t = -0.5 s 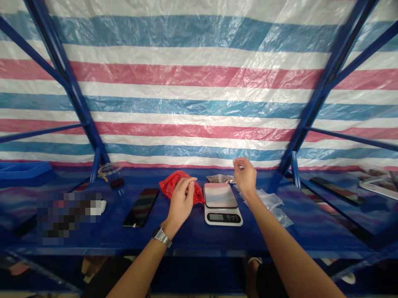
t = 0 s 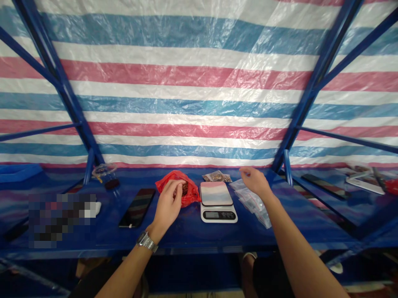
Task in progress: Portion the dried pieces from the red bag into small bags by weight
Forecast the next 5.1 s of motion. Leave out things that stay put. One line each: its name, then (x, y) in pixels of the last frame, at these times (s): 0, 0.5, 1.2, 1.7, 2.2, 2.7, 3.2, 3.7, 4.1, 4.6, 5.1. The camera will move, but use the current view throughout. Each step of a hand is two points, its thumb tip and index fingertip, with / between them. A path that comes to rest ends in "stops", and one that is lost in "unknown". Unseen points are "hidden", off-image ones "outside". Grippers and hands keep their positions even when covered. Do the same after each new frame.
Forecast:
small clear zip bag: hidden (238, 185) (200, 193) (191, 195) (146, 197) (167, 211) (165, 204) (163, 198) (165, 193) (186, 184) (183, 186)
small clear plastic scoop: hidden hidden (177, 189) (177, 189) (177, 189) (177, 189) (180, 189) (178, 190) (178, 185) (188, 177) (182, 175)
left hand: (181, 185)/(187, 184) (189, 190)/(195, 188) (204, 202)/(201, 183) (194, 202)/(195, 187) (145, 190)/(147, 185) (171, 198)/(175, 203) (166, 190)/(170, 195) (164, 185)/(168, 189) (167, 184)/(165, 183) (186, 187)/(183, 175) (185, 186)/(180, 176)
right hand: (243, 173)/(239, 171) (245, 188)/(238, 183) (200, 187)/(198, 180) (192, 189)/(190, 185) (191, 202)/(183, 204) (180, 189)/(175, 188) (191, 188)/(177, 190) (185, 191)/(173, 191) (185, 187)/(175, 185) (193, 177)/(182, 175) (193, 178)/(178, 174)

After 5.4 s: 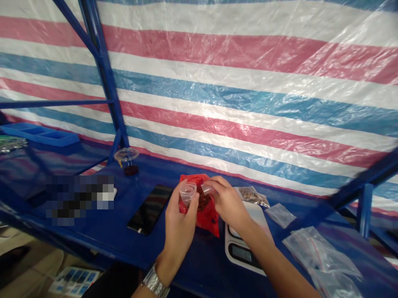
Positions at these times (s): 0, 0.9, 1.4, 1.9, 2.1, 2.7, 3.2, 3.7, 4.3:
small clear zip bag: (187, 197) (182, 202) (191, 201) (182, 203) (185, 203) (185, 196) (191, 197) (186, 199) (188, 217)
small clear plastic scoop: (206, 188) (198, 194) (197, 196) (198, 197) (199, 197) (202, 198) (198, 191) (205, 189) (203, 203)
left hand: (195, 193)/(187, 181) (188, 198)/(185, 190) (190, 205)/(190, 188) (188, 203)/(183, 192) (192, 204)/(189, 197) (195, 193)/(190, 188) (193, 200)/(192, 185) (191, 199)/(187, 187) (193, 203)/(191, 203)
right hand: (215, 192)/(201, 186) (204, 196)/(196, 190) (204, 196)/(190, 191) (208, 194)/(196, 189) (207, 197)/(197, 192) (205, 199)/(197, 193) (207, 193)/(195, 185) (214, 194)/(200, 186) (209, 209)/(197, 205)

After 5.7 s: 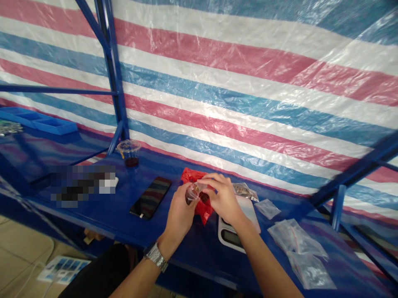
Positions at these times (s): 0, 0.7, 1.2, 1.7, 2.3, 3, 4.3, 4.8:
small clear zip bag: (192, 195) (187, 196) (198, 192) (243, 201) (248, 215) (248, 215) (243, 212) (245, 212)
left hand: (194, 198)/(194, 185) (191, 196)/(189, 185) (201, 196)/(199, 178) (234, 210)/(236, 195) (236, 207)/(239, 210) (228, 206)/(233, 210) (236, 203)/(237, 208) (235, 202)/(236, 207)
right hand: (206, 187)/(196, 184) (206, 188)/(199, 180) (206, 194)/(202, 196) (256, 195)/(250, 194) (266, 202)/(258, 197) (265, 199)/(257, 197) (250, 199)/(250, 193) (250, 200)/(250, 192)

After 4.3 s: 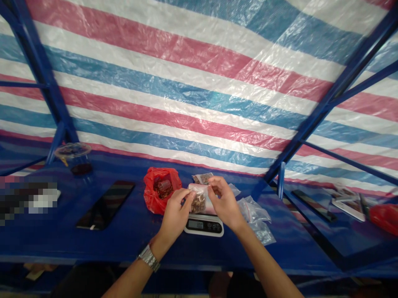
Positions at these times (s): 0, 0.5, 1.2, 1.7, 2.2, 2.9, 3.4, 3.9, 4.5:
small clear zip bag: (198, 199) (197, 199) (198, 198) (225, 176) (217, 176) (212, 180) stops
small clear zip bag: (234, 190) (234, 190) (234, 190) (234, 190) (234, 190) (230, 190) (191, 196) (162, 196) (153, 205)
left hand: (194, 193)/(197, 197) (193, 192)/(196, 197) (196, 193)/(197, 195) (180, 183)/(185, 178) (179, 183)/(185, 184) (179, 183)/(185, 186) (192, 202)/(194, 188) (163, 195)/(164, 185) (159, 194)/(157, 197)
right hand: (207, 187)/(208, 182) (205, 188)/(207, 180) (197, 191)/(199, 187) (223, 171)/(225, 170) (211, 179)/(208, 178) (232, 190)/(229, 184) (191, 196)/(184, 187) (181, 190)/(177, 180) (168, 193)/(160, 189)

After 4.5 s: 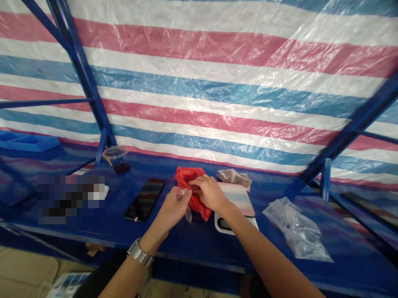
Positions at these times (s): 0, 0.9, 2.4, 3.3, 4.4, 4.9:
small clear zip bag: (185, 202) (188, 201) hidden (185, 198) (178, 198) (174, 199)
small clear plastic scoop: (194, 187) (199, 189) (196, 194) (191, 192) (184, 190) (200, 187)
left hand: (191, 192)/(188, 195) (185, 200)/(184, 194) unknown
right hand: (198, 191)/(189, 186) (203, 191)/(197, 192) (198, 199)/(190, 192) (194, 196)/(183, 188) (190, 191)/(177, 182) (207, 188)/(199, 184)

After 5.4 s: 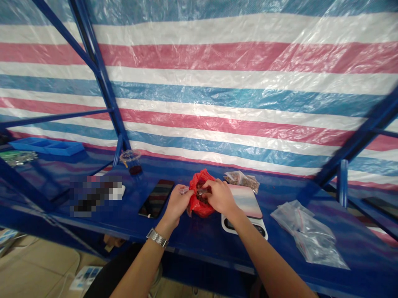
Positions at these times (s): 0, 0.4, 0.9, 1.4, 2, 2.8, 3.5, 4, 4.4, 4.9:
small clear zip bag: (186, 198) (183, 197) (182, 192) (187, 192) (187, 190) (185, 189) (189, 190) (185, 185) (191, 185) (190, 186)
small clear plastic scoop: (203, 193) (200, 191) (199, 186) (190, 189) (205, 191) (201, 187) (193, 185) (190, 183) (193, 181) hidden
left hand: (193, 190)/(189, 190) (190, 190)/(187, 190) (189, 189)/(187, 191) (193, 190)/(193, 191) (191, 194)/(190, 192) (191, 192)/(189, 189) (196, 190)/(195, 189) (190, 185)/(189, 180) (200, 190)/(193, 176) (200, 190)/(192, 175)
right hand: (206, 193)/(202, 189) (202, 193)/(199, 190) (201, 187)/(200, 184) (198, 187)/(188, 187) (212, 193)/(206, 188) (202, 189)/(202, 187) (199, 185)/(191, 188) (193, 185)/(187, 181) (200, 184)/(189, 184) (194, 191)/(185, 180)

